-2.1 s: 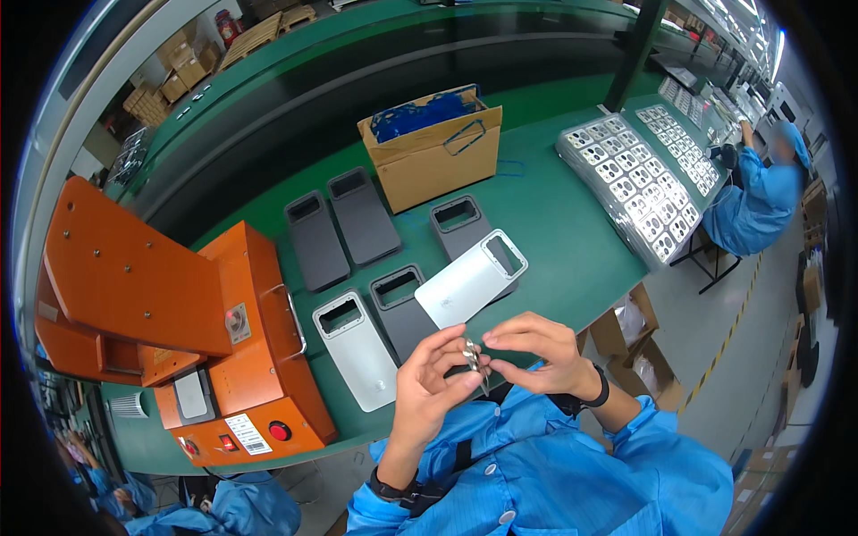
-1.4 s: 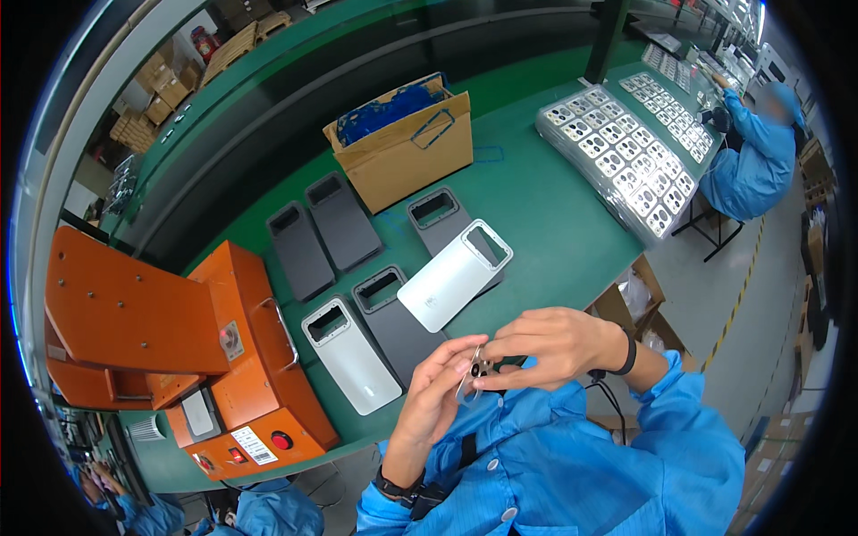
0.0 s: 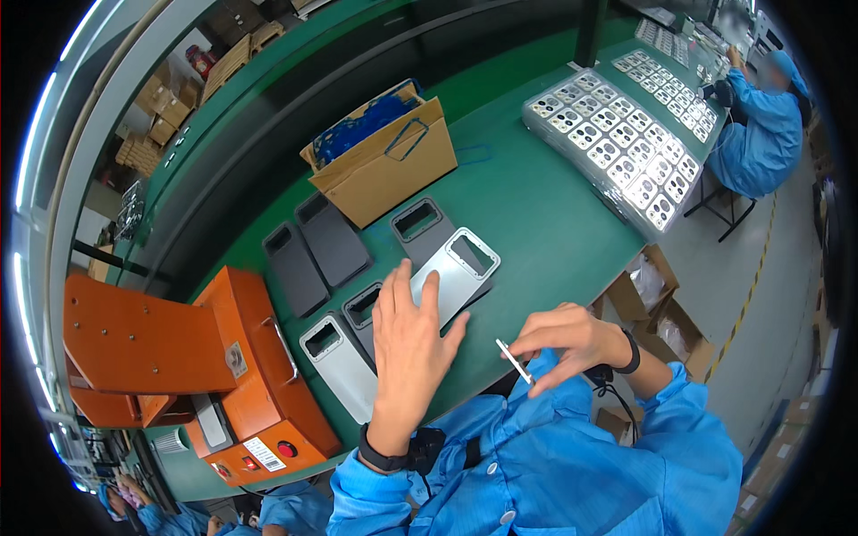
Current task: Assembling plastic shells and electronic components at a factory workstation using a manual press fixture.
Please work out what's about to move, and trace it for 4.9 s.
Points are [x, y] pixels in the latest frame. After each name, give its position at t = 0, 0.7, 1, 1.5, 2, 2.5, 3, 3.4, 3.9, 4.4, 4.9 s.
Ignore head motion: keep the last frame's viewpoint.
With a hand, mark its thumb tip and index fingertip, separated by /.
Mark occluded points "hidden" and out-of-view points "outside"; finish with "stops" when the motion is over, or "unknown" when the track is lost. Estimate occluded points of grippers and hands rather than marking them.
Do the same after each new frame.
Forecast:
silver camera lens plate: [515, 362] [540, 292] [518, 293] [477, 341] [466, 351] [467, 350] [465, 349] [465, 349] [501, 324] [609, 278] [492, 305]
thin phone back panel, white with dark reverse: [453, 276] [483, 355] [488, 356] [474, 369] [474, 375] [472, 376] [472, 374] [472, 375] [410, 342] [527, 236] [527, 236]
left hand: [457, 317]/[431, 275] [471, 368]/[472, 357] [475, 375]/[473, 325] [488, 405]/[430, 349] [485, 410]/[424, 357] [487, 411]/[425, 358] [486, 408]/[428, 356] [486, 407]/[430, 355] [437, 374]/[376, 323] [548, 271]/[507, 225] [500, 328]/[464, 264]
right hand: [528, 392]/[510, 357] [587, 295]/[514, 282] [570, 286]/[486, 275] [524, 355]/[450, 319] [502, 365]/[439, 334] [504, 360]/[441, 340] [513, 362]/[445, 342] [512, 359]/[445, 341] [554, 320]/[473, 305] [654, 276]/[599, 252] [524, 280]/[469, 291]

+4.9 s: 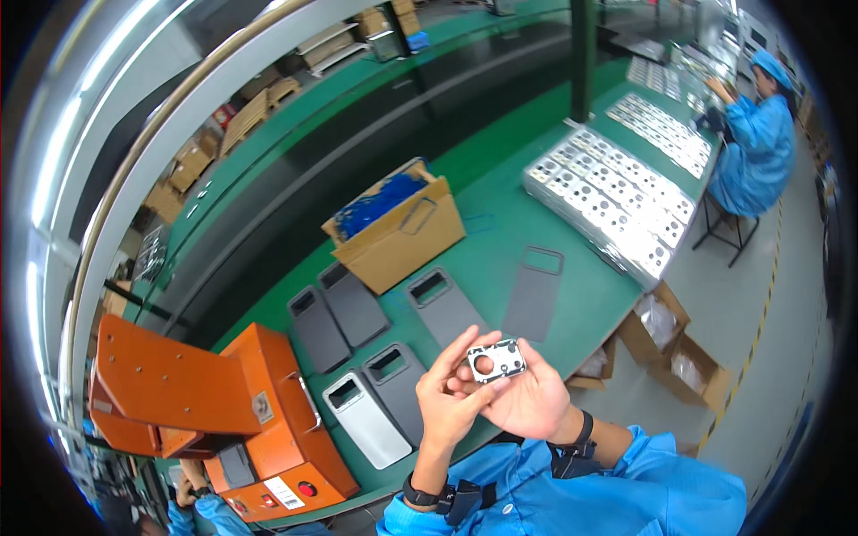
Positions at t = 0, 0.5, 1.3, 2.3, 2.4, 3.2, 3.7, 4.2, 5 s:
silver camera lens plate: [496, 360] [345, 418] [342, 438] [360, 432] [358, 432] [356, 459] [369, 455] stops
left hand: [503, 380]/[471, 325] [365, 423]/[320, 401] [354, 444]/[324, 425] [376, 442]/[341, 417] [380, 443]/[345, 415] [334, 460]/[365, 428] [351, 451]/[380, 426] [360, 445]/[375, 421] [358, 445]/[369, 416]
right hand: [525, 337]/[475, 349] [390, 417]/[383, 407] [355, 445]/[348, 437] [372, 439]/[369, 434] [366, 438]/[360, 432] [360, 434]/[343, 432] [373, 434]/[363, 431] [373, 432]/[363, 424] [378, 433]/[369, 425]

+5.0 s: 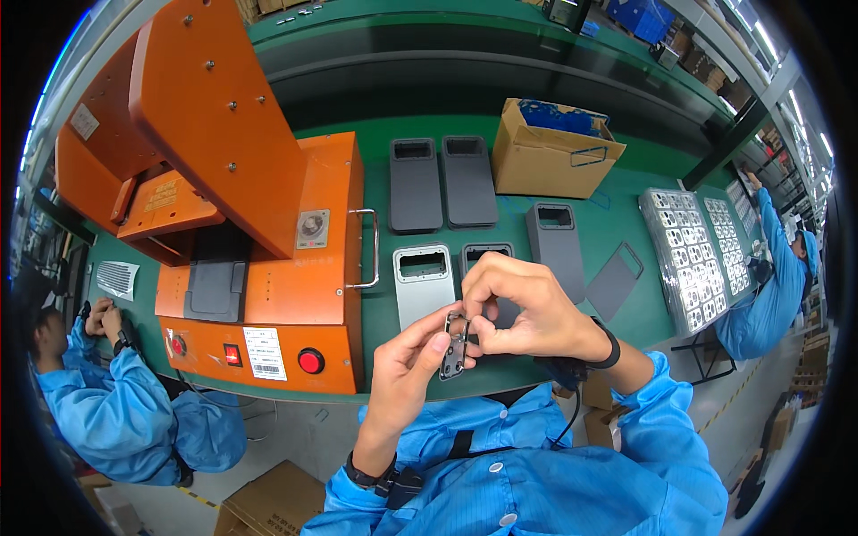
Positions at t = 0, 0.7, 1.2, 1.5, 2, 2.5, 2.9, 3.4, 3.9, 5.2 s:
silver camera lens plate: [453, 346] [457, 342] [458, 342] [466, 342] [452, 322] [451, 317] [460, 318] [507, 348] [486, 342] [473, 330]
left hand: [442, 331]/[457, 304] [441, 333]/[452, 298] [440, 332]/[451, 296] [449, 328]/[460, 298] [428, 312]/[439, 277] [440, 313]/[442, 277] [464, 331]/[471, 300] [504, 370]/[531, 352] [491, 354]/[512, 335] [454, 322]/[462, 285]
right hand: [477, 327]/[482, 312] [485, 359]/[486, 348] [465, 343]/[457, 326] [475, 340]/[471, 327] [495, 359]/[495, 349] [489, 356]/[487, 347] [499, 324]/[500, 329] [493, 328]/[483, 321] [488, 349]/[525, 346] [490, 364]/[492, 324]

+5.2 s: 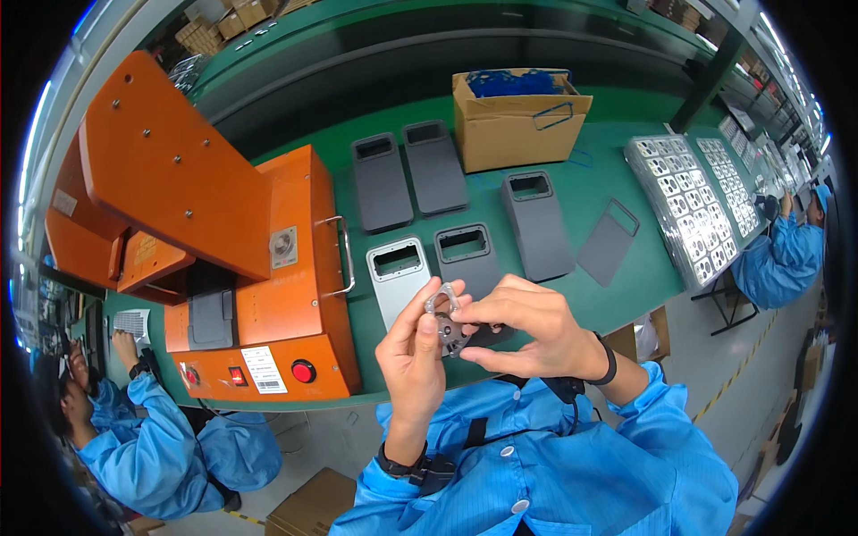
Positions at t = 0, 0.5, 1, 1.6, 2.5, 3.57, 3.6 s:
silver camera lens plate: [448, 322] [448, 315] [462, 316] [458, 316] [459, 316] [608, 267] [624, 260]
left hand: [426, 317]/[433, 277] [430, 310]/[437, 277] [448, 308]/[456, 279] [435, 305]/[453, 272] [431, 300]/[445, 273] [492, 320]/[499, 297] [489, 323]/[497, 301]
right hand: [472, 354]/[461, 314] [463, 352]/[460, 337] [477, 352]/[480, 343] [493, 358]/[492, 346] [587, 317]/[571, 214] [618, 282]/[620, 275] [632, 274]/[635, 267]

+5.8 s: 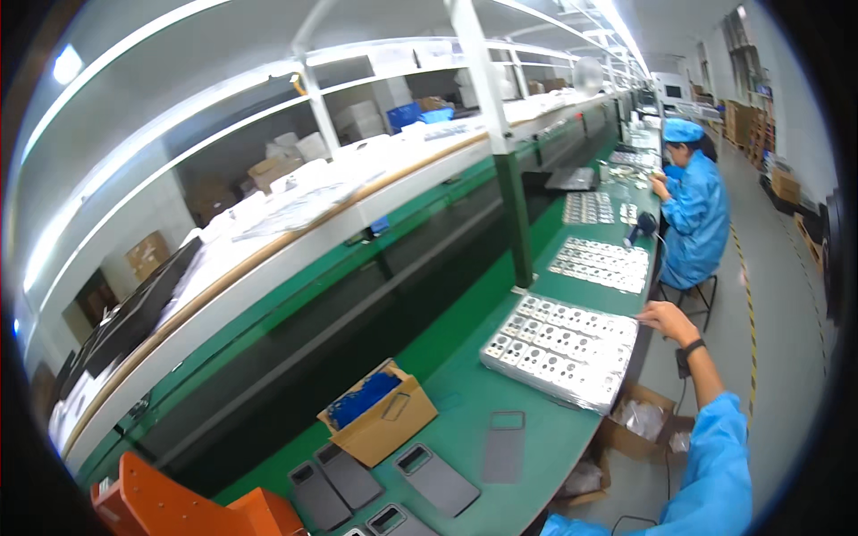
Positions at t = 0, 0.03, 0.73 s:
silver camera lens plate: [635, 318] [644, 316] [224, 221]
right hand: [649, 323]/[647, 317] [650, 319]/[647, 313] [240, 228]/[230, 216]

